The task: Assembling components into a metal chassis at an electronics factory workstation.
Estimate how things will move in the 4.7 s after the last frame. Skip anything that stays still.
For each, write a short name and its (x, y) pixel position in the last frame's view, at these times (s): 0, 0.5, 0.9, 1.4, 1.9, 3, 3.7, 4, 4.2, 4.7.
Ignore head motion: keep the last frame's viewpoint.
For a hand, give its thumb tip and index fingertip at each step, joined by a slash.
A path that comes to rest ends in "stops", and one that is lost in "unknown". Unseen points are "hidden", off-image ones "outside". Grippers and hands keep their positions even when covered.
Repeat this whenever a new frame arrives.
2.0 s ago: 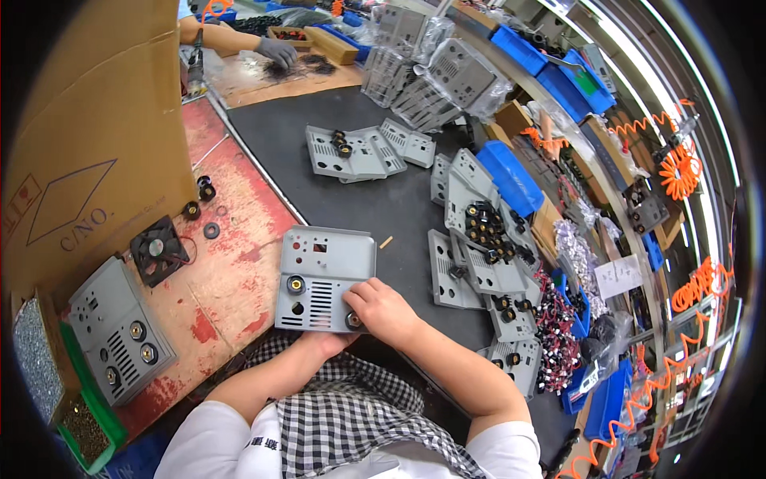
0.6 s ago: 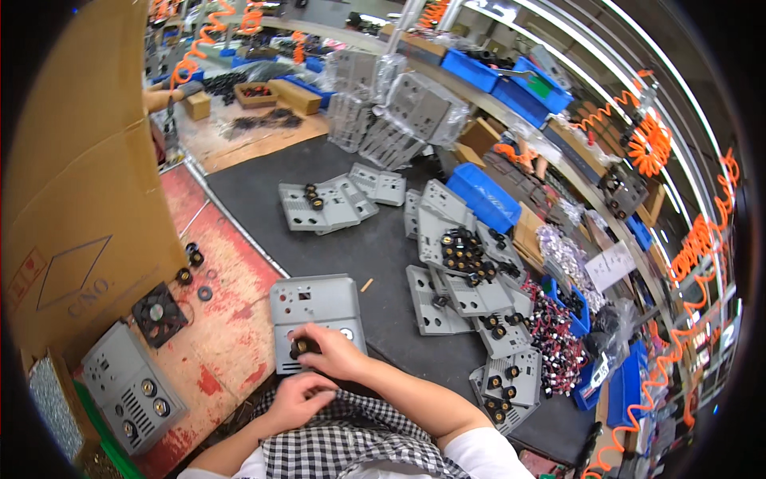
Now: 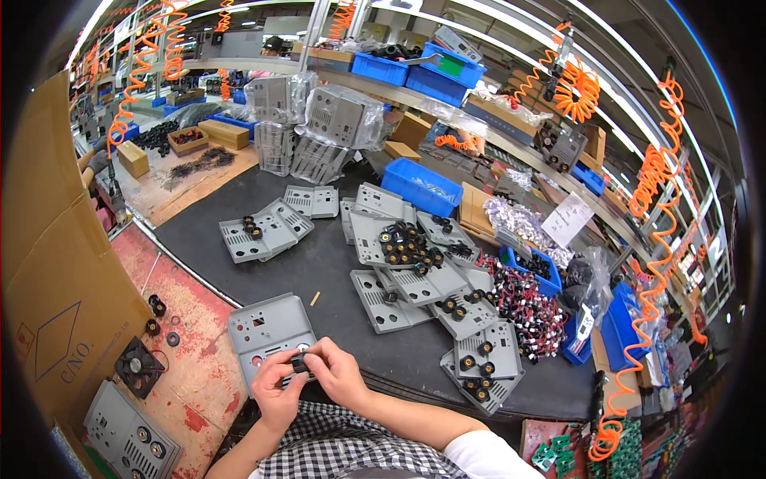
gray metal chassis panel: (274, 341) (274, 341) (274, 341) (280, 349) (278, 352) (284, 349) stops
black and brass socket connector: (299, 363) (277, 362) (265, 371) (276, 383) (278, 388) hidden (272, 399) (274, 395) (275, 393) (267, 394)
black and brass socket connector: (304, 348) (304, 348) (308, 350) (312, 351) (310, 351) (317, 357) (317, 356) (318, 359) (314, 359) (321, 359)
left hand: (303, 373)/(299, 369) (267, 368)/(273, 358) (250, 369)/(258, 363) (269, 397)/(277, 392) (265, 396)/(280, 383) (277, 414)/(277, 396) stops
right hand: (304, 357)/(306, 357) (288, 367)/(279, 335) (270, 380)/(260, 358) (284, 386)/(272, 370) (290, 392)/(277, 377) (283, 404)/(277, 395) (285, 405)/(273, 396) (287, 400)/(279, 391) (283, 397)/(282, 388) (281, 396)/(285, 389)

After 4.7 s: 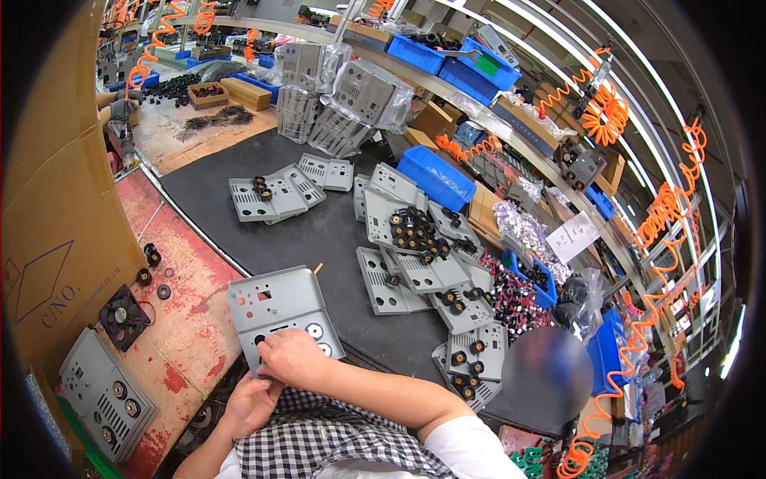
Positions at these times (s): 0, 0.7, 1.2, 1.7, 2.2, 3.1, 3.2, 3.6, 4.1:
gray metal chassis panel: (284, 319) (252, 321) (90, 369) (94, 394) (101, 386) stops
gray metal chassis panel: (389, 284) (389, 284) (389, 284) (389, 284) (389, 284) (300, 311) (281, 313) (253, 313) (256, 310)
black and brass socket connector: (253, 362) (239, 363) (93, 417) (102, 435) hidden hidden hidden (102, 433) (102, 433)
black and brass socket connector: (315, 332) (288, 327) (123, 364) (117, 389) stops
black and brass socket connector: (393, 280) (393, 280) (393, 280) (393, 280) (393, 280) (294, 310) (275, 312) (222, 324) (223, 320)
left hand: (266, 385)/(268, 365) (248, 383)/(248, 358) (98, 433)/(80, 405) (108, 452)/(78, 424) (125, 425)/(102, 405) (274, 328)/(290, 327) (259, 334)/(273, 330) (248, 342)/(275, 342) (258, 355)/(280, 359)
right hand: (269, 366)/(273, 359) (271, 358)/(269, 351) (167, 395)/(159, 385) (161, 415)/(146, 403) (305, 300)/(310, 277) (305, 361)/(305, 345) (322, 326)/(325, 306) (404, 273)/(404, 260) (433, 261)/(440, 249)

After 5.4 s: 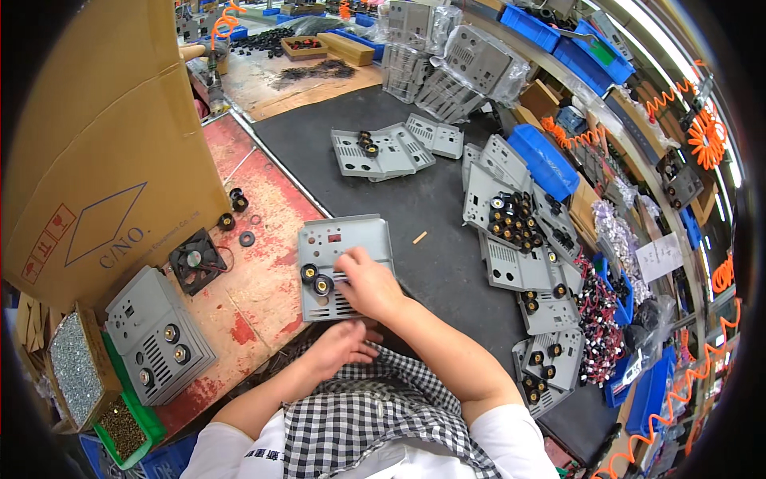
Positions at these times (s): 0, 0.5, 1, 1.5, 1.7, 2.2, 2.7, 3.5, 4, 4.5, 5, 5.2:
black and brass socket connector: (322, 285) (316, 289) stops
left hand: (360, 326)/(374, 330) (387, 327)/(378, 302) (386, 323)/(381, 317) (371, 308)/(380, 306) (374, 315)/(382, 316) (371, 302)/(377, 293) (364, 314)/(374, 304) stops
right hand: (344, 285)/(346, 269) (404, 293)/(383, 299) (402, 301)/(396, 312) (397, 323)/(399, 290) (390, 329)/(388, 306) (387, 304)/(387, 287) (381, 312)/(378, 305) (376, 313)/(380, 306) (375, 313)/(380, 307) (377, 314)/(378, 308) (382, 317)/(382, 313) (381, 315)/(385, 313)

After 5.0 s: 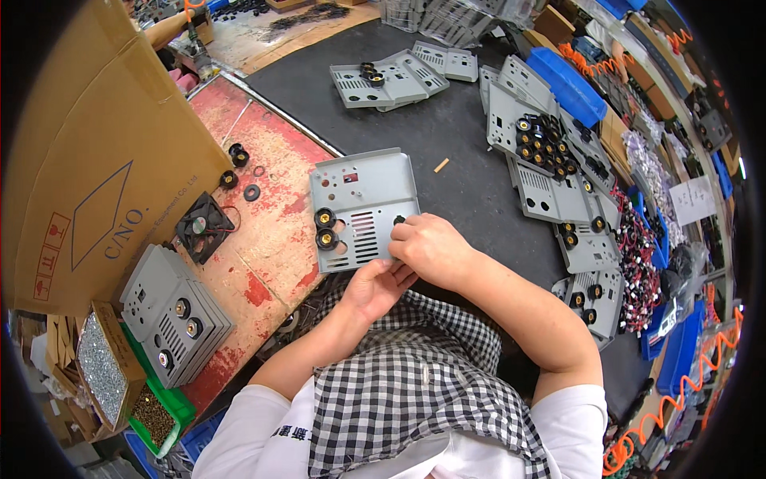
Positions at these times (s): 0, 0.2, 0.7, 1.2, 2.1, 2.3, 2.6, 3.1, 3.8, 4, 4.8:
black and brass socket connector: (327, 238) (329, 238) (331, 238) (333, 238) (334, 238) (332, 239) (331, 237) (347, 242) (405, 243) (404, 244) (404, 224)
left hand: (388, 262)/(400, 247) (391, 262)/(405, 246) (396, 264)/(408, 247) (396, 262)/(410, 245) (399, 262)/(411, 245) (400, 263)/(412, 246) (399, 260)/(411, 243) (383, 298)/(380, 290) (391, 244)/(400, 239) (381, 246)/(396, 237) (371, 215)/(391, 209)
right hand: (408, 258)/(408, 254) (407, 257)/(411, 253) (413, 255)/(407, 248) (412, 254)/(410, 246) (412, 232)/(418, 225) (413, 238)/(414, 229) (407, 238)/(409, 227) (352, 257)/(346, 230) (412, 257)/(409, 242) (417, 242)/(420, 202) (415, 250)/(414, 228)

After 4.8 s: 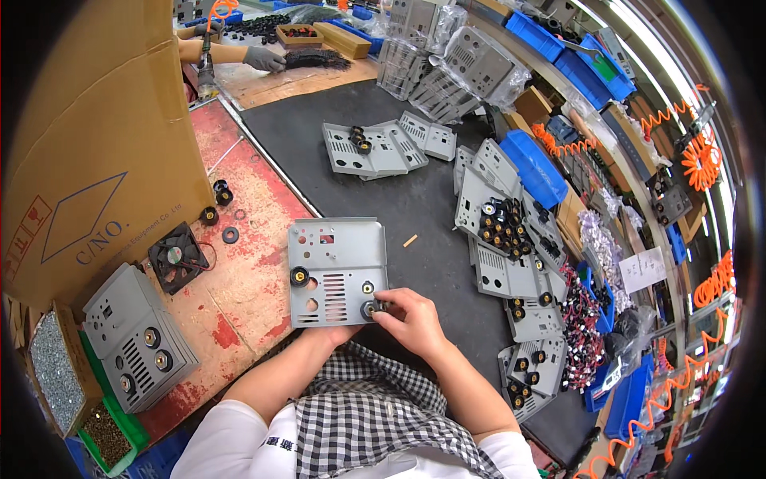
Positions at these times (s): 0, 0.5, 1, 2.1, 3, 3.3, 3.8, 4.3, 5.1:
black and brass socket connector: (299, 277) (299, 280) (309, 277) (302, 278) (356, 293) (354, 301) (326, 308) (327, 304) (328, 353)
left hand: (339, 276)/(358, 274) (346, 279)/(366, 278) (362, 278)/(383, 272) (358, 297)/(376, 295) (356, 308)/(355, 305) (345, 305)/(353, 300) (312, 307)/(319, 302) (312, 305)/(323, 295) (313, 348)/(321, 349)
right hand: (378, 314)/(379, 295) (370, 303)/(366, 295) (380, 296)/(369, 285) (319, 290)/(317, 262) (366, 298)/(370, 292) (349, 317)/(343, 284) (342, 305)/(339, 289) (337, 303)/(335, 290) (326, 312)/(323, 292)

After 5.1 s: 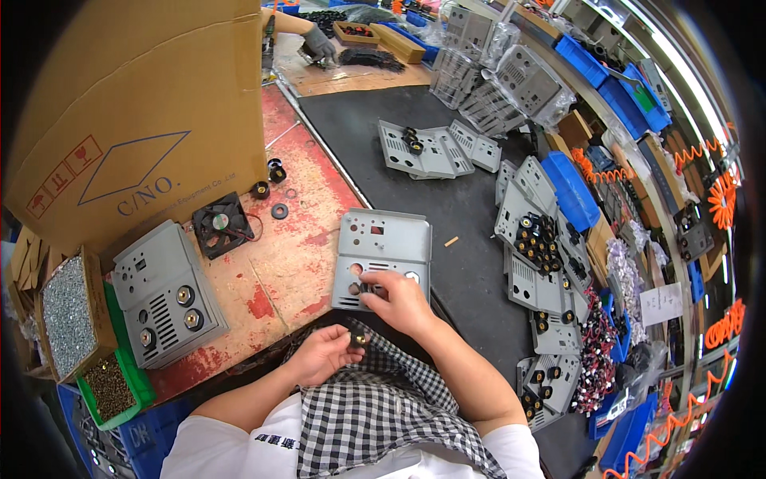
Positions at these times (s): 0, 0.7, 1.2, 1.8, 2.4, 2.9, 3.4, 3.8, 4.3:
gray metal chassis panel: (383, 260) (383, 269) (389, 272) (399, 281) (378, 272) (189, 269) (152, 288) stops
gray metal chassis panel: (414, 150) (414, 150) (414, 150) (414, 150) (414, 150) (414, 150) (414, 150) (414, 150) (412, 170)
black and brass socket connector: (359, 339) (362, 305) (365, 311) (369, 318) (350, 309) (166, 323) (140, 335) stops
black and brass socket connector: hidden hidden (424, 312) hidden hidden (236, 308) (186, 311) (183, 317) (183, 317)
black and brass socket connector: (410, 279) (413, 282) (418, 290) (430, 302) (409, 293) (226, 276) (176, 288) stops
left hand: (345, 333)/(351, 334) (348, 315)/(366, 304) (356, 333)/(364, 311) (361, 341)/(372, 318) (344, 330)/(356, 305) (305, 343)/(296, 313) (297, 333)/(309, 324) (292, 346)/(300, 341) (174, 353)/(344, 425)
right hand: (364, 297)/(363, 278) (372, 320)/(368, 302) (363, 319)/(369, 307) (376, 326)/(377, 312) (376, 330)/(379, 318) (254, 341)/(247, 332) (208, 343)/(194, 330) (260, 268)/(244, 243) (388, 207)/(400, 195)

